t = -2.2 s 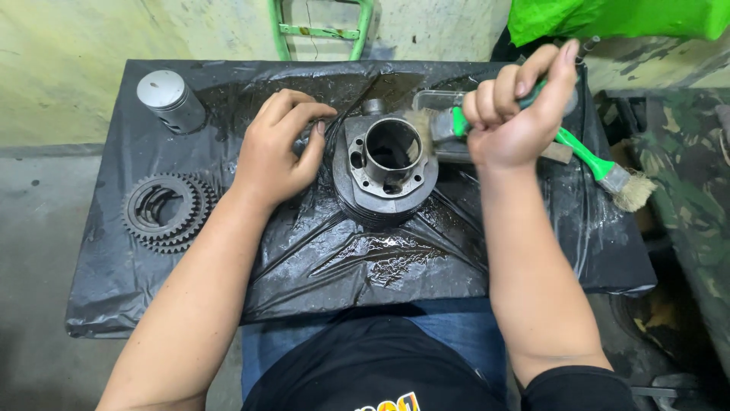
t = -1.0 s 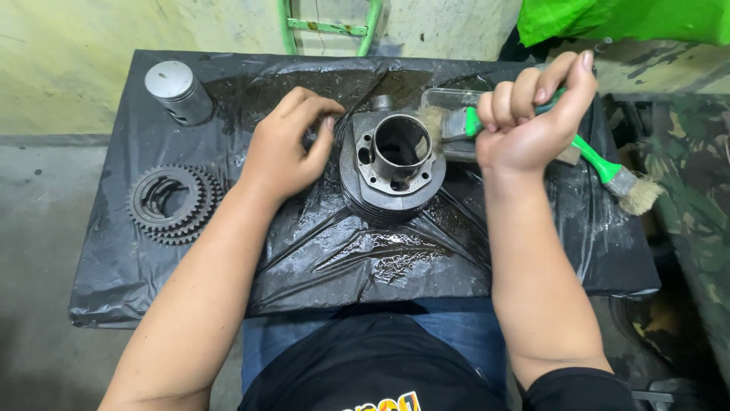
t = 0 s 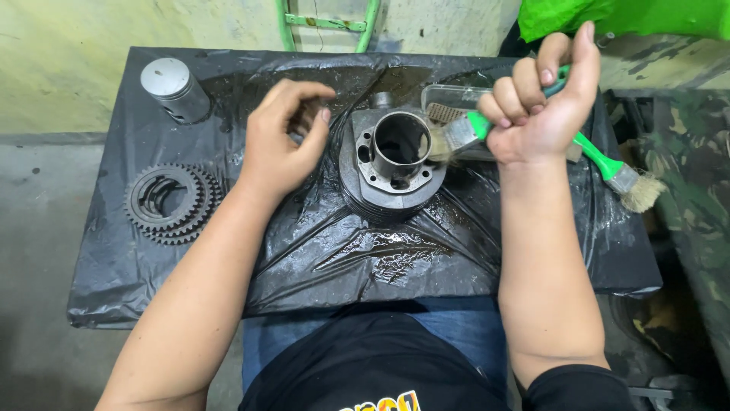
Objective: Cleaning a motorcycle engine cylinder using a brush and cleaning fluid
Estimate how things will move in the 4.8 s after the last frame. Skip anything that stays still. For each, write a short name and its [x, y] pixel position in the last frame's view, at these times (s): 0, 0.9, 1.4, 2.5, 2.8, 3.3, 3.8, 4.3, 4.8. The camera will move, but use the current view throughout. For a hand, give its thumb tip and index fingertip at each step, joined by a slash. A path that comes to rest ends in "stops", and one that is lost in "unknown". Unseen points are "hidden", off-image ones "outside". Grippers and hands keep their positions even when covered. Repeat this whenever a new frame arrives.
green-handled paintbrush: [486, 120] [479, 105] [486, 103] [486, 113] [480, 113] [486, 110] [479, 113] [474, 118] [481, 109]
left hand: [321, 113]/[332, 99] [331, 112]/[333, 96] [328, 123]/[347, 106] [308, 135]/[344, 116] [300, 133]/[343, 116] [306, 135]/[345, 124] [313, 137]/[347, 132] [299, 142]/[346, 129] [307, 155]/[321, 161]
right hand: [592, 28]/[548, 84] [630, 82]/[536, 56] [599, 44]/[545, 81] [581, 34]/[546, 80] [583, 40]/[540, 87] [596, 35]/[547, 79] [604, 55]/[539, 86] [609, 55]/[537, 98] [608, 42]/[540, 80]

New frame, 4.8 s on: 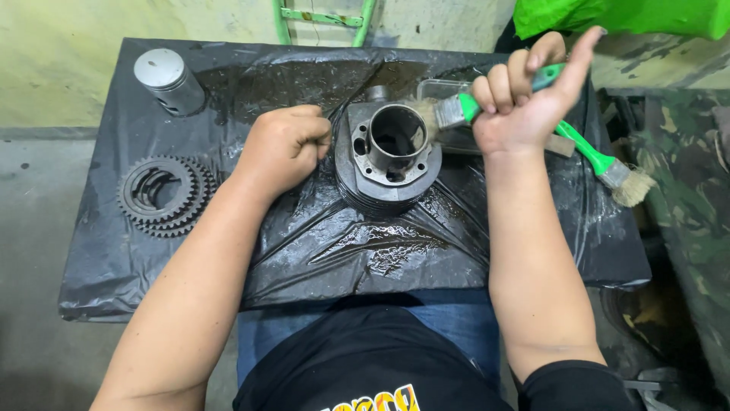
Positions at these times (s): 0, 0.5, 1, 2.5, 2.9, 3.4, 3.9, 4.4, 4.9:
green-handled paintbrush: [476, 103] [477, 102] [456, 108] [484, 114] [486, 117] [477, 114] stops
right hand: [601, 36]/[535, 74] [579, 33]/[533, 80] [552, 49]/[510, 98] [577, 29]/[545, 76] [574, 18]/[542, 70] [586, 32]/[538, 81] [587, 47]/[533, 90] [579, 60]/[524, 94] [599, 45]/[532, 87]

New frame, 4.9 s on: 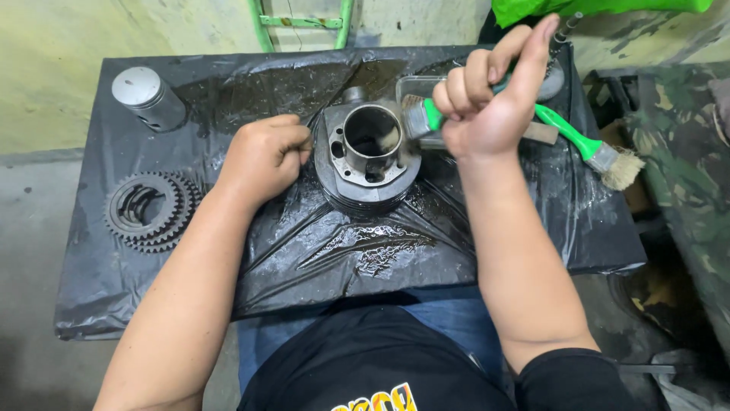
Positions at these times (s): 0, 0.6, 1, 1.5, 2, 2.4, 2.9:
left hand: [289, 154]/[298, 159] [288, 154]/[295, 159] [288, 158]/[298, 163] [296, 134]/[312, 130] [302, 130]/[298, 130] [291, 130]/[299, 94] [293, 126]/[294, 113]
right hand: [556, 31]/[498, 78] [545, 12]/[498, 66] [553, 22]/[506, 72] [552, 30]/[506, 67] [538, 17]/[500, 61] [556, 26]/[503, 69] [545, 21]/[502, 64]

